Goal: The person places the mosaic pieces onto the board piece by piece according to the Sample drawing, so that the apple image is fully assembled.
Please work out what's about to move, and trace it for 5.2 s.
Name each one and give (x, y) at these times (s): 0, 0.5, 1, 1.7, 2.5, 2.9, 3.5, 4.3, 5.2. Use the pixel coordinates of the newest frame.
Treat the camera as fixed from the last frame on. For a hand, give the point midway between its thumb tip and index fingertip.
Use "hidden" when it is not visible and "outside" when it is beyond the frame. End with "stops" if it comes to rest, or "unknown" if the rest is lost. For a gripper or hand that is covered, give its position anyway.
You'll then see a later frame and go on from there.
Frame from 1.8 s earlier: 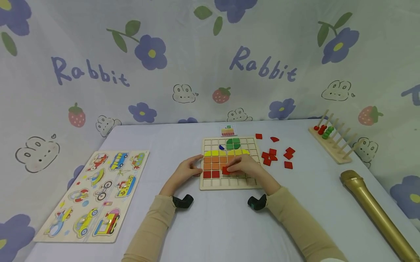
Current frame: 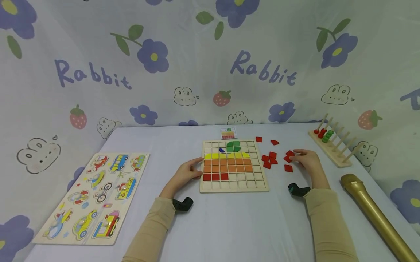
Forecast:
red square mosaic tile: (289, 154) (290, 154) (283, 152) (234, 172) (232, 176) stops
red square mosaic tile: (287, 159) (287, 159) (287, 159) (287, 159) (287, 159) (287, 159) (287, 159) (286, 160) (273, 155)
right hand: (290, 155) (290, 155) (282, 150) (232, 170) (230, 176) (243, 164) (286, 153) (285, 161) (272, 153)

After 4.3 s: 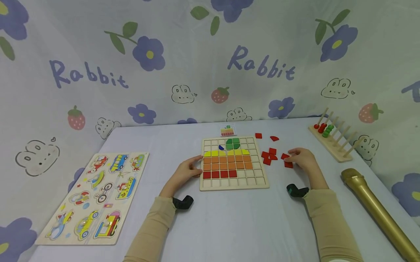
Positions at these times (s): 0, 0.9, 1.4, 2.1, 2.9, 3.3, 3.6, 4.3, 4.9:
red square mosaic tile: (285, 156) (273, 152) (245, 167) (241, 173) stops
red square mosaic tile: (288, 164) (288, 164) (288, 164) (288, 164) (288, 164) (288, 164) (287, 160) (282, 154) (252, 168)
right hand: (285, 158) (272, 150) (244, 164) (240, 170) (282, 154) (285, 164) (286, 163) (280, 154) (252, 167)

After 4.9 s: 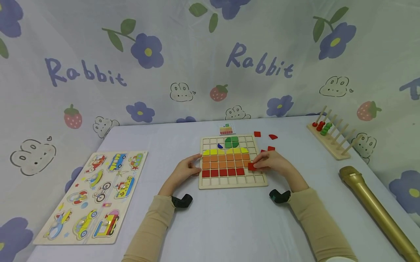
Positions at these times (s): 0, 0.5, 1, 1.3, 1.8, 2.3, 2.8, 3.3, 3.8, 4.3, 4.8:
red quarter-circle mosaic tile: (272, 155) (272, 155) (272, 155) (272, 155) (272, 155) (271, 154) (253, 152) (210, 177) (207, 181) stops
right hand: (251, 165) (247, 170) (251, 165) (272, 151) (272, 157) (272, 155) (250, 150) (203, 174) (199, 181) (199, 181) (229, 154)

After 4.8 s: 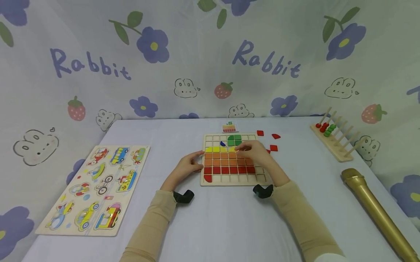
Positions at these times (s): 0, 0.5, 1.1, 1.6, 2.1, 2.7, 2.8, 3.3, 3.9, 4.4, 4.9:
red square mosaic tile: (274, 148) (274, 148) (274, 148) (276, 148) (270, 142) (230, 160) (224, 167) (217, 178) stops
right hand: (233, 152) (273, 143) (275, 148) (275, 149) (270, 141) (229, 159) (223, 165) (215, 177) (219, 170) (262, 146) (265, 154)

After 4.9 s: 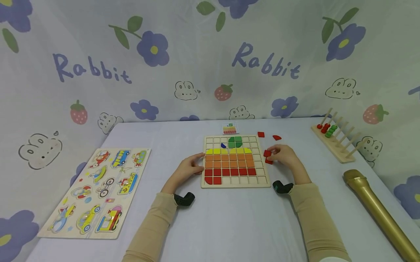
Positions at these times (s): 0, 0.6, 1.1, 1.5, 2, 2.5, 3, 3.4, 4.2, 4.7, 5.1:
red square mosaic tile: (267, 154) (264, 149) (247, 155) (228, 172) (227, 178) stops
red square mosaic tile: (268, 161) (268, 161) (268, 161) (268, 161) (268, 161) (268, 161) (268, 161) (269, 160) (270, 151) (249, 156) (236, 174)
right hand: (266, 155) (263, 147) (244, 153) (226, 170) (224, 178) (223, 180) (257, 155) (267, 160) (267, 151) (247, 155) (234, 174)

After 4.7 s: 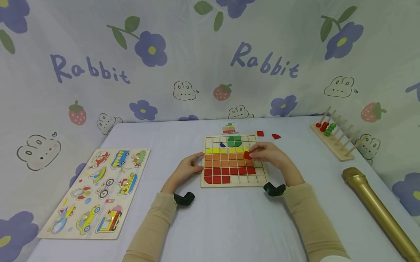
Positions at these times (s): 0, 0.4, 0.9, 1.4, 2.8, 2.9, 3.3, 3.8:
red square mosaic tile: (248, 155) (235, 174) (235, 178) stops
right hand: (246, 154) (233, 173) (233, 177) (232, 178) (260, 133) (260, 134) (260, 136) (261, 138)

